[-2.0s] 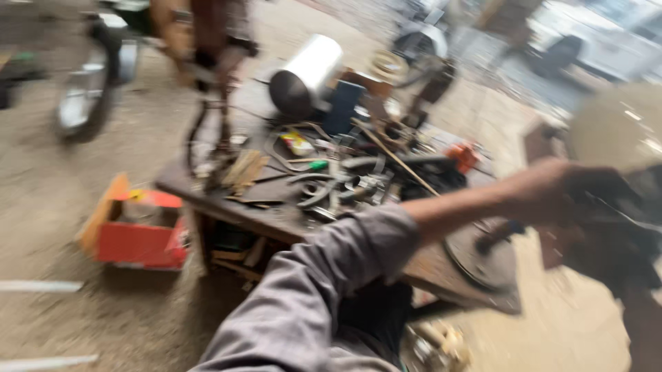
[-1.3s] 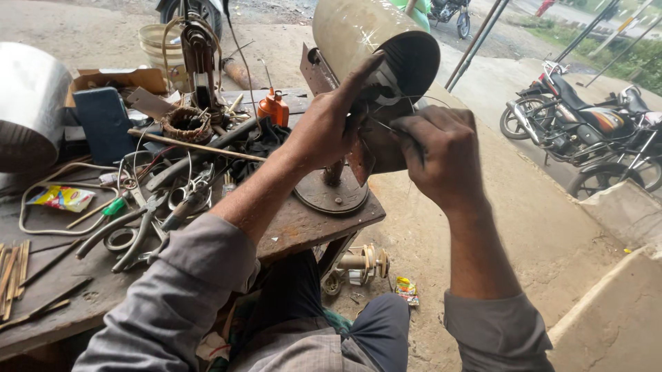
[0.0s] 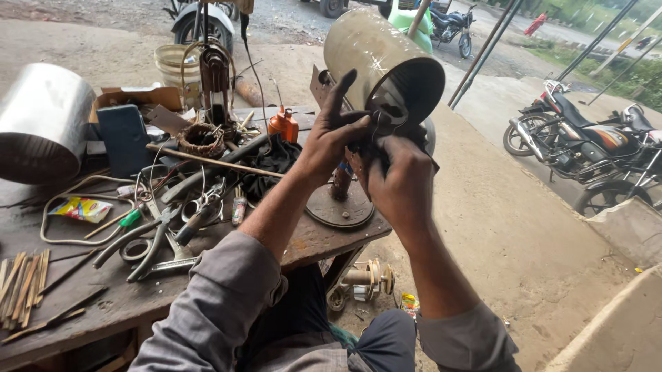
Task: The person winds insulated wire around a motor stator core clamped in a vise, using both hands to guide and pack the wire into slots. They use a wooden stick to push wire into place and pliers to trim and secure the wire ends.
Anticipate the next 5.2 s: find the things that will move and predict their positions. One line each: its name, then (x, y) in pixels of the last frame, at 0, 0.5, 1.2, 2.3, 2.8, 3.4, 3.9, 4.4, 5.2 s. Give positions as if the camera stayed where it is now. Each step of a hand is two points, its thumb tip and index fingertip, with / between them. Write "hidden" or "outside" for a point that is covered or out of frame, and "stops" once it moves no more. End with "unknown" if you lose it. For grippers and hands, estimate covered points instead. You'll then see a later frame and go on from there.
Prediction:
cylindrical motor stator: (385, 64) (386, 66) (388, 65) (387, 66) (387, 71) (387, 71) (387, 80) (371, 78) (365, 103)
rusty swivel vise stand: (346, 176) (346, 176) (346, 176) (346, 176) (346, 176) (346, 176) (358, 166) (340, 165) (352, 170)
thin white insulated wire: (376, 124) (386, 116) (385, 116) (366, 113) (377, 130) (412, 159) (388, 156) (363, 154) (363, 154)
left hand: (363, 119)/(350, 71) (353, 113)/(351, 75) (357, 117)/(354, 78) (344, 100)/(356, 81) (348, 113)/(340, 90) (323, 100)/(319, 100) (360, 99)/(351, 52) (353, 100)/(334, 66) (348, 107)/(330, 96)
right hand: (372, 154)/(378, 144) (391, 131)/(394, 125) (370, 140)/(379, 143) (359, 120)/(372, 123) (357, 135)/(364, 118) (408, 137)/(412, 125) (373, 149)/(376, 118) (366, 133)/(372, 112) (378, 135)/(374, 130)

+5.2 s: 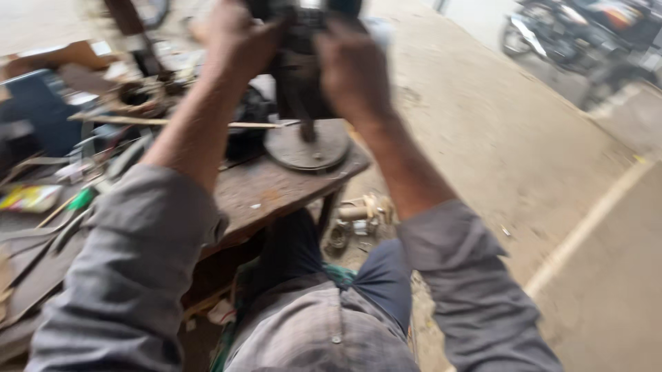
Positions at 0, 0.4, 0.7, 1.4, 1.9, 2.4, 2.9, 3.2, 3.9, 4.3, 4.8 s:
cylindrical motor stator: (305, 8) outside outside outside outside outside outside outside outside outside outside
dark metal pliers: (82, 215) (82, 215) (82, 215) (85, 199) (96, 194) (320, 166) (420, 114) (404, 64) (374, 28) (380, 27) (418, 111)
white creased plastic sheet: hidden hidden hidden hidden hidden outside outside outside outside (321, 6) (330, 58)
thin white insulated wire: (293, 71) (293, 71) (293, 71) (293, 71) (293, 71) (293, 71) (320, 61) (330, 62) (315, 85) stops
left hand: (287, 19)/(264, 8) (176, 118)/(164, 94) (73, 169)/(55, 151) (129, 208)/(91, 174) (197, 172)/(156, 119) (342, 158)/(312, 80) (323, 75)/(308, 43) (338, 102)/(338, 97) (329, 23)/outside (333, 31)/outside (327, 26)/outside
right hand: (324, 47)/(319, 42) (361, 175)/(374, 163) (382, 224)/(385, 217) (331, 242)/(328, 230) (275, 245)/(280, 215) (317, 215)/(308, 202) (384, 154)/(384, 148) (388, 106)/(402, 90) (401, 55)/(403, 50) (399, 36)/(407, 41) (439, 142)/(451, 136)

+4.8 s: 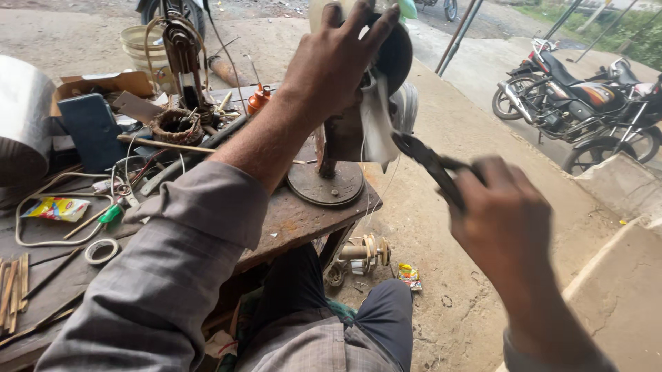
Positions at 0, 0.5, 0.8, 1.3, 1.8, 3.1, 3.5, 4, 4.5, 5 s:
cylindrical motor stator: (374, 43) (380, 53) (371, 35) (376, 39) (370, 44) (376, 38) (373, 49) (371, 43) (376, 51) (339, 76)
dark metal pliers: (434, 165) (359, 278) (331, 224) (378, 230) (386, 87) (386, 83) (392, 92) (388, 118) (345, 245) (341, 217)
white creased plastic sheet: (376, 122) (275, 273) (292, 199) (276, 202) stops
white creased plastic sheet: hidden hidden hidden hidden (366, 48) hidden (357, 61) (344, 86) (276, 207) (269, 193)
left hand: (357, 88)/(394, 6) (355, 79)/(388, 12) (358, 61)/outside (364, 46)/(396, 7) (339, 48)/(389, 8) (364, 89)/(393, 3) (335, 96)/(384, 7) (336, 118)/(389, 2) (301, 96)/(310, 47) (55, 244)/(66, 198)
right hand: (452, 193)/(463, 189) (365, 309)/(372, 299) (324, 235)/(328, 235) (394, 266)/(390, 243) (399, 80)/(396, 68) (412, 95)/(418, 100) (419, 88)/(421, 99) (427, 130)/(434, 140) (343, 266)/(348, 264) (338, 231)/(348, 220)

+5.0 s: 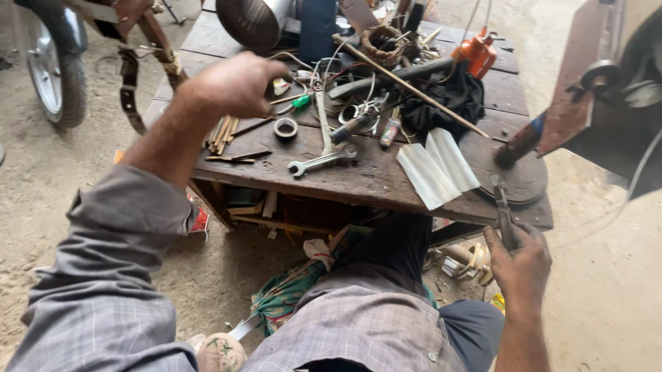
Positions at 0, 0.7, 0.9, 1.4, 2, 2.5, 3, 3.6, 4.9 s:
cylindrical motor stator: (643, 52) (643, 52) (643, 52) (643, 52) (643, 52) outside outside outside outside
dark metal pliers: (504, 217) (422, 177) (420, 180) (424, 181) (435, 185) stops
short thin wooden stick: hidden (220, 135) (223, 132) (322, 114) outside outside outside outside hidden
left hand: (267, 109)/(287, 74) (235, 131)/(231, 109) (239, 122)/(239, 104) (330, 140)/(350, 82) (618, 141)/(654, 101) (615, 147)/outside (619, 152)/outside (615, 155)/outside (620, 155)/outside
right hand: (486, 228)/(505, 223) (419, 197)/(435, 181) (423, 201)/(441, 181) (416, 196)/(434, 162) outside outside outside outside outside

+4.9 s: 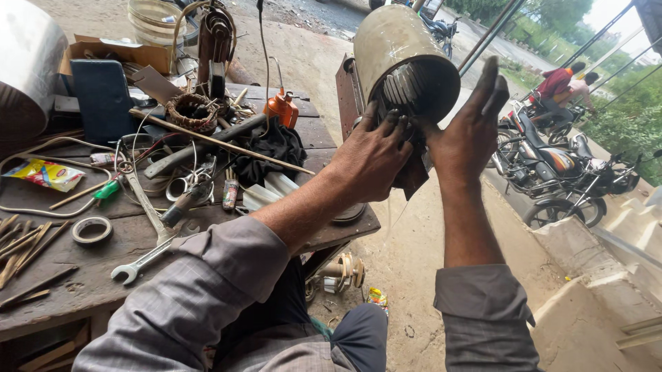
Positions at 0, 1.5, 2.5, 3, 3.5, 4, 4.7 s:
cylindrical motor stator: (405, 67) (378, 77) (378, 77) (378, 77) (378, 77) (376, 72) (384, 68)
short thin wooden stick: hidden outside outside (321, 189) (417, 160) (398, 116) hidden
left hand: (387, 171)/(403, 137) outside outside (285, 201)/(295, 187) (376, 124)/(372, 86) (366, 107)/(346, 56) (355, 127)/(350, 64)
right hand: (415, 118)/(489, 64) (415, 196)/(413, 195) (397, 219)/(407, 215) (342, 209)/(350, 187) (408, 155)/(410, 157) (400, 124)/(405, 131) (368, 100)/(378, 97)

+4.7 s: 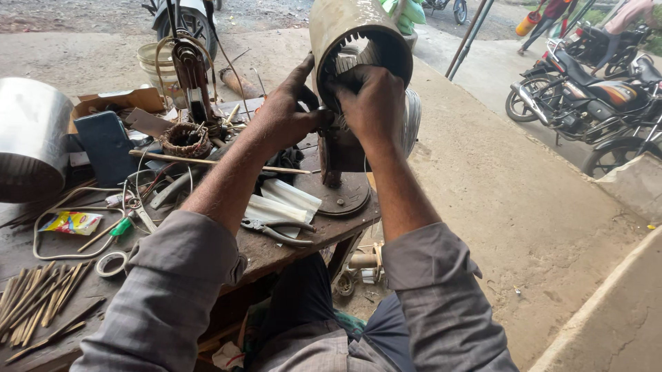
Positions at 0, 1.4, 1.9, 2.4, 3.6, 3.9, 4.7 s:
cylindrical motor stator: (359, 46) (356, 50) (359, 63) (362, 53) stops
rusty swivel vise stand: (339, 153) (339, 153) (339, 153) (339, 153) (315, 128) (344, 153) (341, 147)
left hand: (327, 116)/(308, 54) (343, 83)/(306, 49) (340, 89)/(312, 58) (342, 82)/(312, 52) (342, 177)/(337, 143) (356, 126)/(353, 102) (329, 115)/(348, 99)
right hand: (333, 86)/(343, 80) (377, 105)/(368, 94) (364, 110)/(363, 113) (387, 83)/(418, 76) (429, 119)/(443, 107) (363, 120)/(369, 84) (354, 111)/(364, 95)

